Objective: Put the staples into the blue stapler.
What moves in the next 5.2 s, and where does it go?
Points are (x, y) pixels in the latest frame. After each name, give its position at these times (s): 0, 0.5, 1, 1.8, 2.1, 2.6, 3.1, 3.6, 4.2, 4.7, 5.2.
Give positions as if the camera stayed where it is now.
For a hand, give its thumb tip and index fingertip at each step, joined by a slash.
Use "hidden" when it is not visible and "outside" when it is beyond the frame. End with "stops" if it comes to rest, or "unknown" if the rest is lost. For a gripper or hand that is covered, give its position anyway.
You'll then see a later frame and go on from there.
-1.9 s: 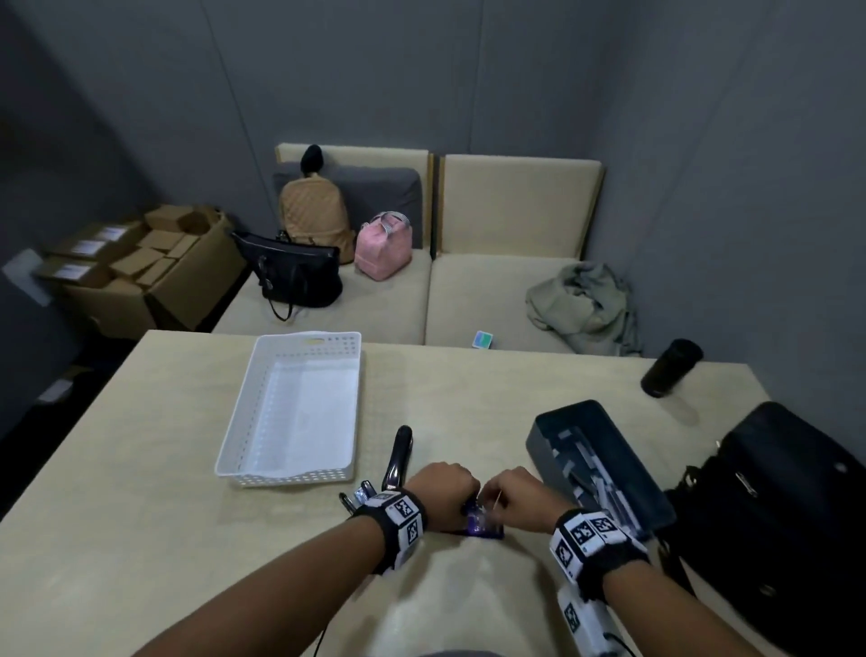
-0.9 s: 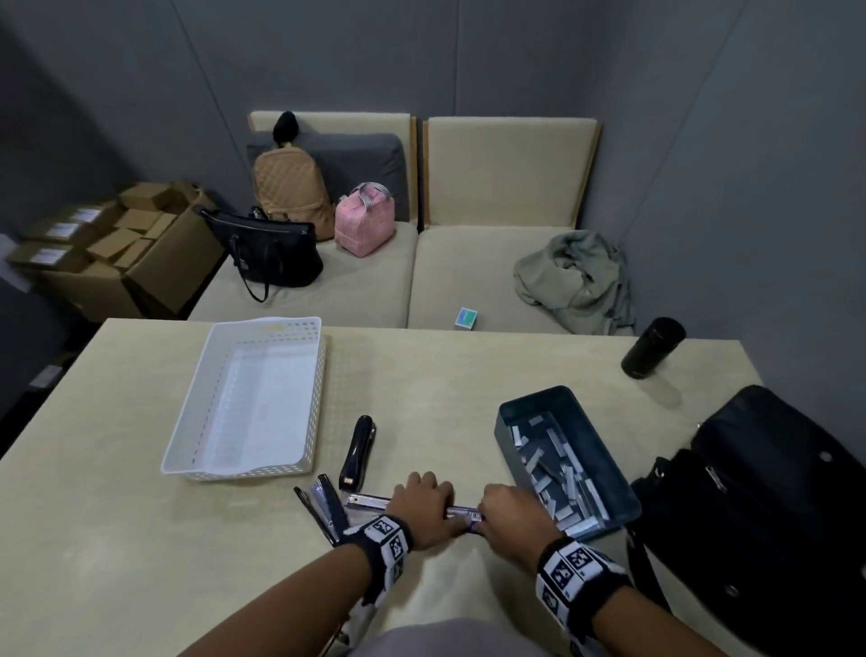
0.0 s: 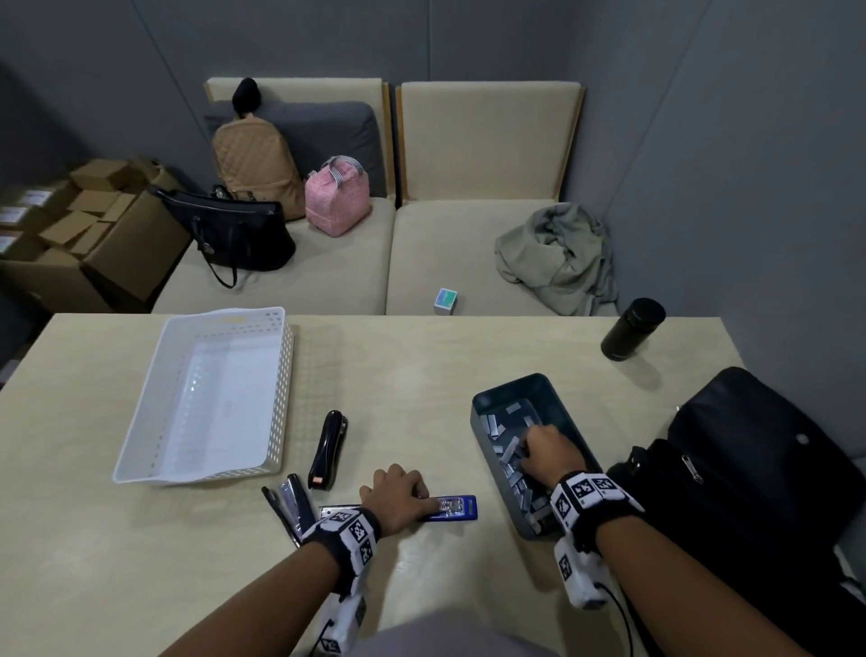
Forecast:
blue stapler: (444, 508) (448, 508) (447, 509) (417, 520) (415, 516) (427, 516) (427, 516) (427, 516) (420, 516) (412, 513) (411, 514)
strip of staples: hidden hidden (521, 425) (423, 505) (422, 508) hidden hidden hidden hidden hidden hidden
strip of staples: hidden hidden hidden hidden hidden (506, 407) (552, 421) (542, 426) (418, 483) hidden hidden
left hand: (442, 505)/(425, 503) (444, 506)/(425, 505) (447, 506)/(426, 502) (398, 504)/(417, 499) (396, 501)/(416, 494) (399, 502)/(416, 498) (400, 509)/(417, 499) (395, 504)/(415, 501) (399, 506)/(415, 499) (413, 508)/(414, 488) (406, 503)/(416, 488)
right hand: (523, 458)/(529, 458) (533, 429)/(530, 416) (526, 434)/(526, 445) (434, 505)/(439, 507) (438, 495)/(445, 496) (502, 410)/(506, 396) (552, 417)/(549, 410) (545, 422)/(542, 421) (424, 483)/(428, 483) (422, 511)/(434, 504) (423, 509)/(430, 504)

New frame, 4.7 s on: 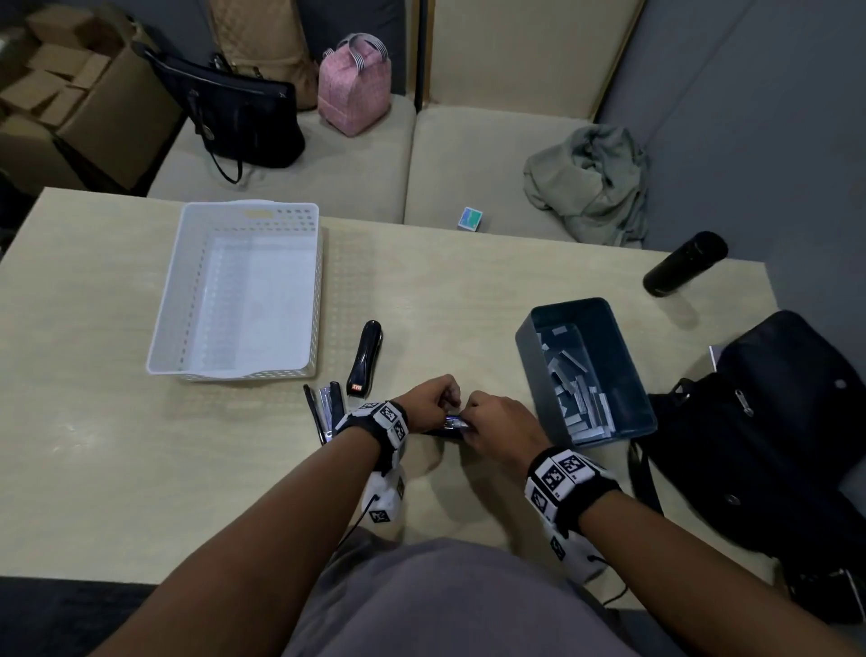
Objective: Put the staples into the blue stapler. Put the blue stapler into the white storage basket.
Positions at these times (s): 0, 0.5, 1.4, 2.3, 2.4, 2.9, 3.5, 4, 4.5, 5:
blue stapler: (453, 425) (452, 426) (453, 426) (451, 427) (451, 427) (449, 426) (444, 422) (453, 427) (459, 431) (473, 425)
left hand: (450, 421)/(456, 403) (444, 415)/(455, 403) (445, 418)/(455, 404) (448, 420)/(455, 404) (445, 419)/(455, 404) (447, 424)/(450, 409) (407, 416)/(404, 402) (427, 423)/(421, 414) (490, 437)/(454, 419) (441, 411)/(456, 395)
right hand: (463, 424)/(472, 419) (465, 422)/(469, 419) (464, 426)/(470, 420) (465, 424)/(473, 416) (466, 423)/(473, 415) (469, 424)/(474, 420) (474, 421)/(462, 412) (483, 438)/(476, 428) (476, 434)/(471, 397) (452, 429)/(458, 419)

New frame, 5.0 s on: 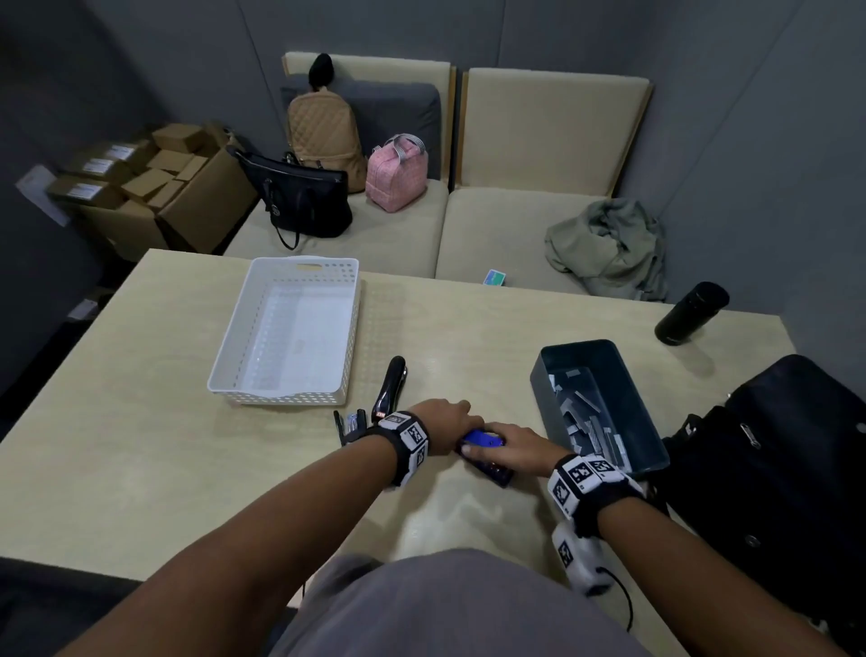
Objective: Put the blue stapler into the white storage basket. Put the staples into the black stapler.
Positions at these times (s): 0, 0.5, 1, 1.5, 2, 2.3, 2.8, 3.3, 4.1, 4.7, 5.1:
blue stapler: (484, 451) (356, 319) (306, 323) (345, 306) stops
black stapler: (390, 387) (390, 387) (390, 387) (390, 387) (390, 387) (412, 374) (470, 441) (457, 462) (407, 437) (406, 435) (467, 461)
left hand: (454, 436)/(470, 424) (367, 302)/(380, 329) (318, 291)/(307, 315) (341, 290)/(339, 307) (385, 290)/(391, 283) (402, 396)/(403, 374) (458, 444)/(476, 421) (419, 440)/(414, 431) (499, 466)/(474, 433) (497, 473)/(469, 447) (458, 461)/(456, 451)
right hand: (463, 449)/(470, 445) (337, 358)/(348, 329) (325, 346)/(347, 312) (345, 345)/(332, 326) (431, 372)/(427, 365) (484, 401)/(477, 392) (483, 460)/(486, 448) (488, 477)/(491, 470) (496, 483)/(495, 474) (499, 483)/(486, 425) (501, 472)/(493, 466)

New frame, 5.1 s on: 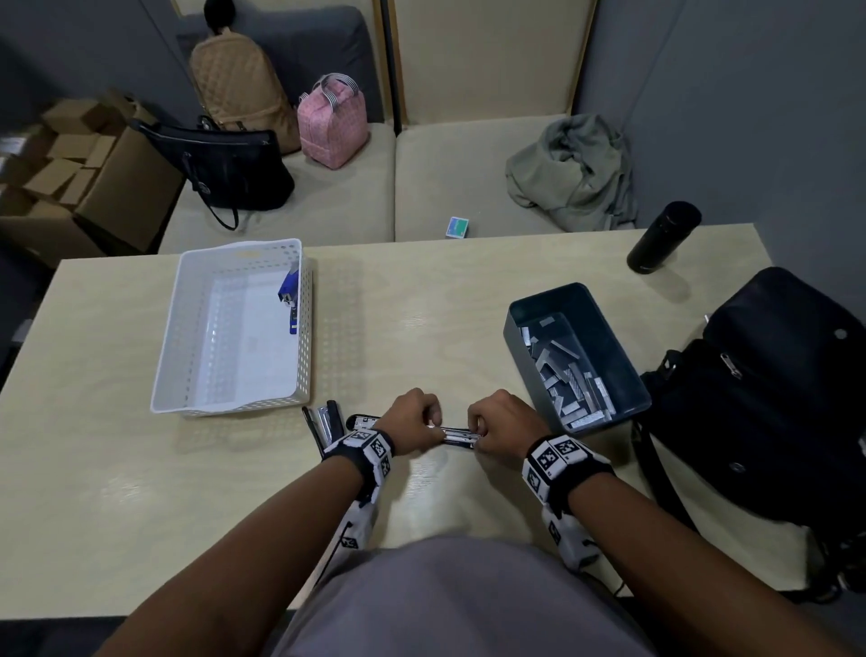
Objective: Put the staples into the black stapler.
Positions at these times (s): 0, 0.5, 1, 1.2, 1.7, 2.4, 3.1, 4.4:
black stapler: (449, 436) (461, 427) stops
strip of staples: hidden hidden hidden (542, 357) (548, 311) (475, 417) (471, 426) hidden
left hand: (439, 437)/(436, 428) (454, 430)/(454, 427) (456, 428)/(457, 426) (456, 428)/(454, 425) (457, 429)/(457, 428) (452, 425)/(455, 423) (456, 425)/(453, 422) (455, 434)/(451, 425)
right hand: (485, 441)/(477, 435) (477, 373)/(476, 359) (566, 388)/(546, 379) (560, 380)/(540, 369) (559, 315)/(543, 301) (482, 422)/(470, 418) (475, 430)/(474, 428) (494, 430)/(479, 401)

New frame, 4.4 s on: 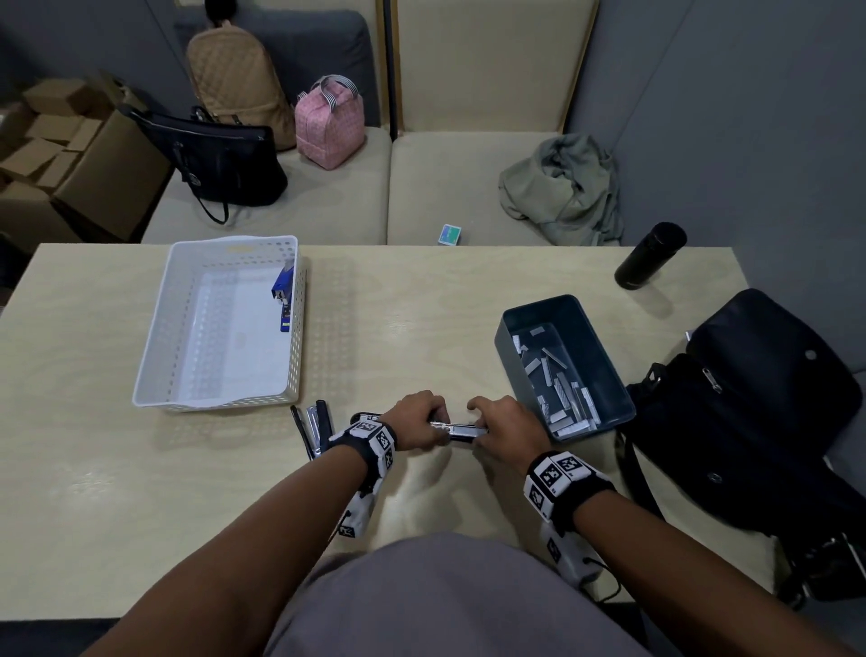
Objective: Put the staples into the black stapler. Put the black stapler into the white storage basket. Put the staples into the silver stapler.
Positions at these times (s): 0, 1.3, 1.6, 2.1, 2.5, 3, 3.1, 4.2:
black stapler: (455, 432) (433, 413) (317, 332) (240, 307) (273, 278) (269, 294) stops
silver and black stapler: (314, 428) (314, 428) (314, 428) (314, 428) (314, 428) (314, 428) (323, 430) (424, 453)
left hand: (444, 437)/(441, 429) (408, 405)/(427, 388) (319, 302)/(320, 300) (238, 284)/(236, 302) (268, 278)/(260, 282) (349, 397)/(335, 384) (355, 435)/(327, 408) (412, 452)/(412, 436)
right hand: (484, 435)/(469, 405) (418, 394)/(422, 404) (319, 310)/(304, 331) (291, 330)/(281, 330) (325, 333)/(312, 337) (386, 411)/(368, 404) (411, 407)/(395, 400) (452, 458)/(448, 457)

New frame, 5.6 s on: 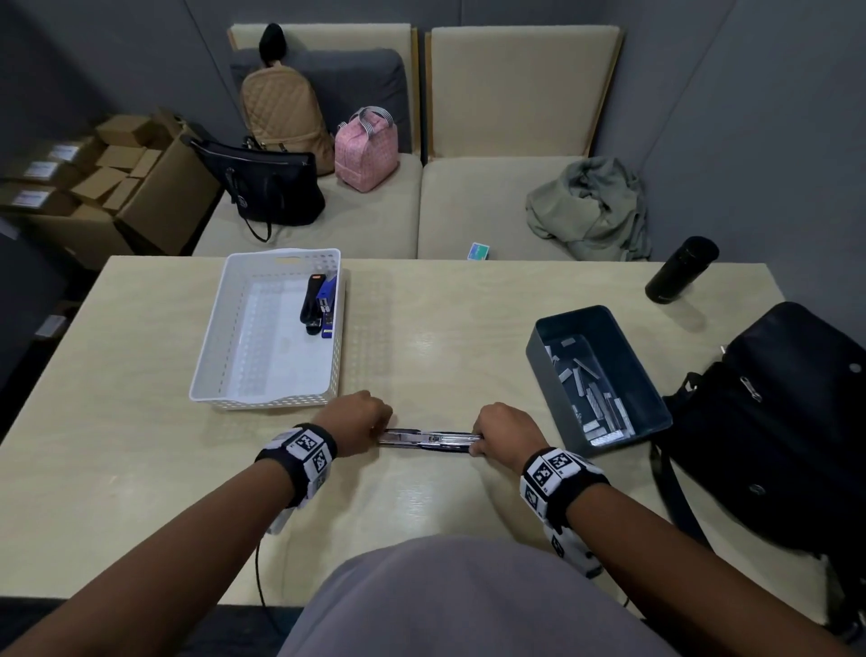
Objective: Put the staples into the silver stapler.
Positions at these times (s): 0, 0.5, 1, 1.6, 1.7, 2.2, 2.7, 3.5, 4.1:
silver and black stapler: (429, 440) (458, 444) (474, 439) (476, 437) (478, 436) (476, 438) (473, 444) stops
strip of staples: hidden hidden hidden hidden hidden hidden hidden (577, 363) (490, 360)
left hand: (374, 432)/(375, 431) (437, 437)/(441, 435) (450, 436)/(453, 435) stops
right hand: (474, 446)/(485, 439) (469, 441)/(481, 427) (578, 367)/(564, 365) (573, 389)/(569, 380) (588, 386)/(577, 370) (582, 398)/(581, 388) (580, 404)/(583, 404) (581, 358)/(569, 367) (496, 358)/(487, 361)

